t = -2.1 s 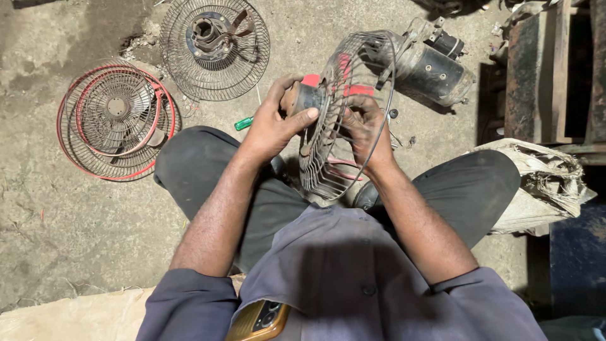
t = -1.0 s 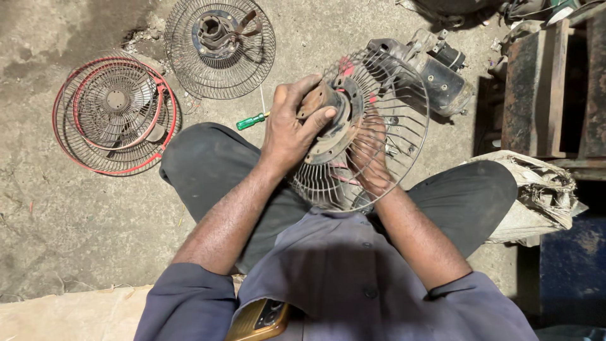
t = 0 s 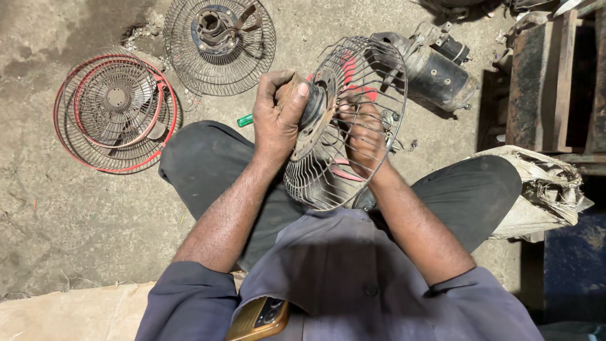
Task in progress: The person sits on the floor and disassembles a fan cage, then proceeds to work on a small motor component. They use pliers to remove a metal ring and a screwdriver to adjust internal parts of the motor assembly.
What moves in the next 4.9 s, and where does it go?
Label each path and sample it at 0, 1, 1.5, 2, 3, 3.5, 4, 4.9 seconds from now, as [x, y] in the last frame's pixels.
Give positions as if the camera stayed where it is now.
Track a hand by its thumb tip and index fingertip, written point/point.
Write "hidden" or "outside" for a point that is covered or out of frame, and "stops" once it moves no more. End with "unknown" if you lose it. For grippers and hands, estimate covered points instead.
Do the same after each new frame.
wire fan cage with black hub: [333, 119] [335, 121] [332, 127] [334, 128] [333, 126] [316, 125] [321, 120] [263, 82]
motor armature with end plate: hidden hidden hidden hidden hidden [324, 129] [330, 147] [342, 142]
left hand: [305, 87]/[293, 76] [308, 91]/[295, 79] [307, 92]/[294, 81] [308, 95]/[297, 83] [307, 93]/[296, 82] [287, 82]/[289, 85] [297, 84]/[299, 89] [228, 52]/[242, 58]
right hand: [346, 117]/[349, 97] [340, 116]/[335, 110] [337, 114]/[332, 109] [339, 116]/[338, 108] [347, 129]/[340, 113] [329, 131]/[339, 129] [309, 142]/[341, 108] [364, 157]/[357, 162]

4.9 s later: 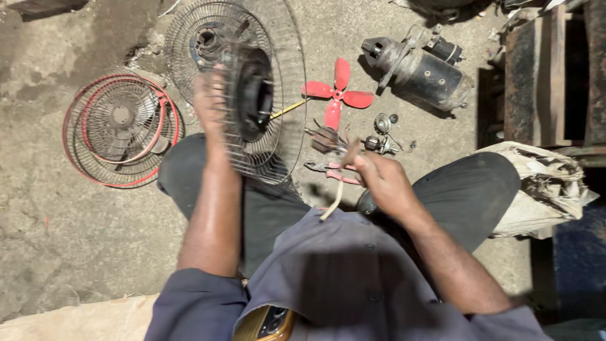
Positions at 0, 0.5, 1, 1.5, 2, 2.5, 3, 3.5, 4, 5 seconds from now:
wire fan cage with black hub: [256, 93] [240, 103] [232, 96] [231, 94] [230, 92] [230, 92] [229, 93] [230, 91] [229, 92] [221, 90]
motor armature with end plate: [336, 147] [367, 148] [369, 142] [366, 145] [365, 145] [369, 146] [373, 147] [368, 145] [368, 140] [359, 115]
left hand: [220, 66]/[234, 71] [208, 61]/[229, 61] [202, 57]/[221, 54] [202, 56]/[220, 51] [194, 89]/[210, 82] [194, 88]/[208, 78] [196, 88]/[207, 76] [197, 91]/[208, 78] [197, 91]/[207, 78] [186, 92]/[199, 78]
right hand: [359, 160]/[352, 165] [378, 166]/[368, 164] [375, 162]/[377, 155] [375, 163]/[377, 158] [374, 164]/[376, 155] [377, 163]/[378, 157] [377, 163]/[378, 163] [373, 163]/[374, 160] [379, 156]/[382, 153] [368, 113]/[369, 110]

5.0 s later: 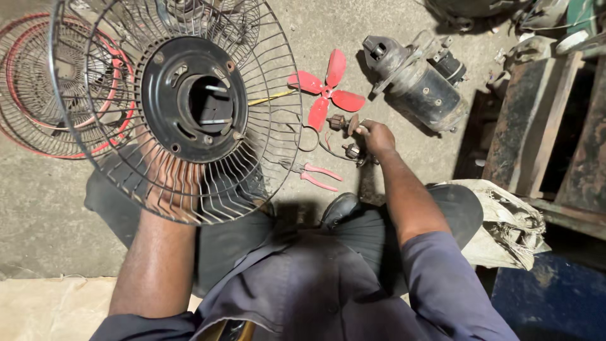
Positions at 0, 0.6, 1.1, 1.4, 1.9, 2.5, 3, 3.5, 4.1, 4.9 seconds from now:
wire fan cage with black hub: [194, 99] [147, 92] [127, 101] [118, 104] [129, 111] [212, 117] [318, 193] [342, 195] [357, 204] [350, 207]
motor armature with end plate: [346, 124] [349, 127] [346, 140] stops
rusty motor end cap with long bolts: hidden hidden hidden hidden hidden hidden hidden [305, 182] [338, 208] [327, 213]
left hand: [146, 96]/[166, 81] [140, 101]/[161, 87] [126, 109]/[148, 94] [140, 105]/[162, 91] [154, 110]/[175, 98] [172, 96]/[192, 86] [296, 151]/[318, 154] [308, 165]/[311, 164] [346, 221]/[340, 185] [343, 237]/[326, 188]
right hand: [357, 130]/[359, 127] [375, 129]/[367, 128] [287, 130]/[284, 125] [284, 132]/[282, 129] [333, 123]/[335, 124] [381, 110]/[384, 102] [337, 204]/[343, 196] [341, 198]/[341, 190] [378, 189]/[351, 176] [348, 202]/[342, 179]

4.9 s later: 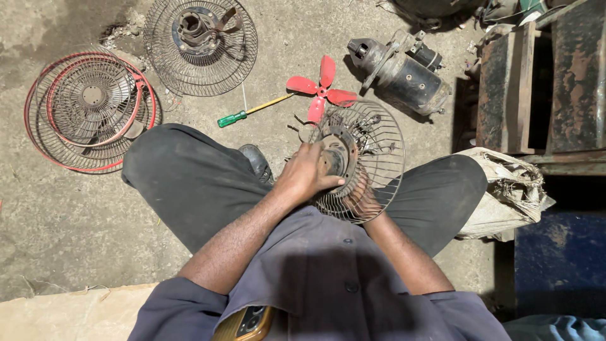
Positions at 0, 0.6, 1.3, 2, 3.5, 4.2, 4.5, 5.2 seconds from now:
wire fan cage with black hub: [347, 161] [348, 163] [461, 159] [421, 174] [339, 143] [348, 140] [374, 142] [17, 86]
rusty motor end cap with long bolts: [325, 163] [310, 157] [297, 108] [288, 122] hidden hidden hidden hidden
left hand: [342, 182]/[322, 142] [324, 171]/[319, 140] [299, 87]/[299, 84] [295, 112]/[292, 105] [328, 122]/[351, 122] [315, 106]/[339, 108] [330, 118]/[323, 104] [14, 115]/[11, 110]
right hand: [345, 160]/[338, 144] [356, 145]/[339, 138] [462, 156]/[449, 142] [438, 165]/[428, 153] [401, 158]/[444, 138] [402, 174]/[412, 151] [428, 170]/[440, 149] [461, 161]/[467, 153]

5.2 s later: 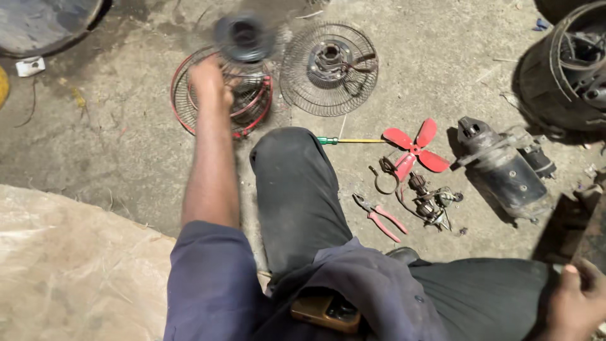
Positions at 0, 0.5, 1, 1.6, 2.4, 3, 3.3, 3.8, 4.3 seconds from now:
wire fan cage with black hub: [242, 40] [230, 75] [264, 92] stops
red four-blade fan propeller: [416, 150] [416, 150] [416, 150] [416, 150] [419, 149] [434, 154] [435, 135] [301, 52] [225, 84]
left hand: [212, 57]/[211, 53] [214, 79]/[224, 71] [249, 72]/[231, 53] [424, 154]/[431, 138] [399, 137]/[405, 127] [420, 144]/[418, 142] [422, 126]/[419, 125] [278, 66]/[281, 65] [224, 93]/[217, 90]
right hand: [567, 269]/[577, 264] [547, 279]/[562, 275] [553, 289]/[567, 285] outside outside outside outside unknown

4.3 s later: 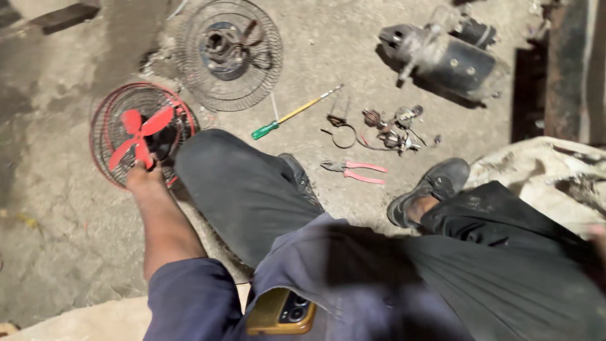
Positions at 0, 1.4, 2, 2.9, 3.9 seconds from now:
motor armature with end plate: [378, 121] [378, 121] [392, 116] [428, 144] [376, 138]
red four-blade fan propeller: [139, 136] [180, 126] stops
left hand: [137, 148]/[132, 148] [370, 102]/[375, 88] [390, 114]/[389, 105] [421, 164]/[414, 143] [366, 156]/[367, 125]
right hand: [564, 240]/[581, 215] [523, 233]/[540, 185] [506, 276]/[511, 223] [446, 194]/[472, 105] [380, 167]/[398, 118]

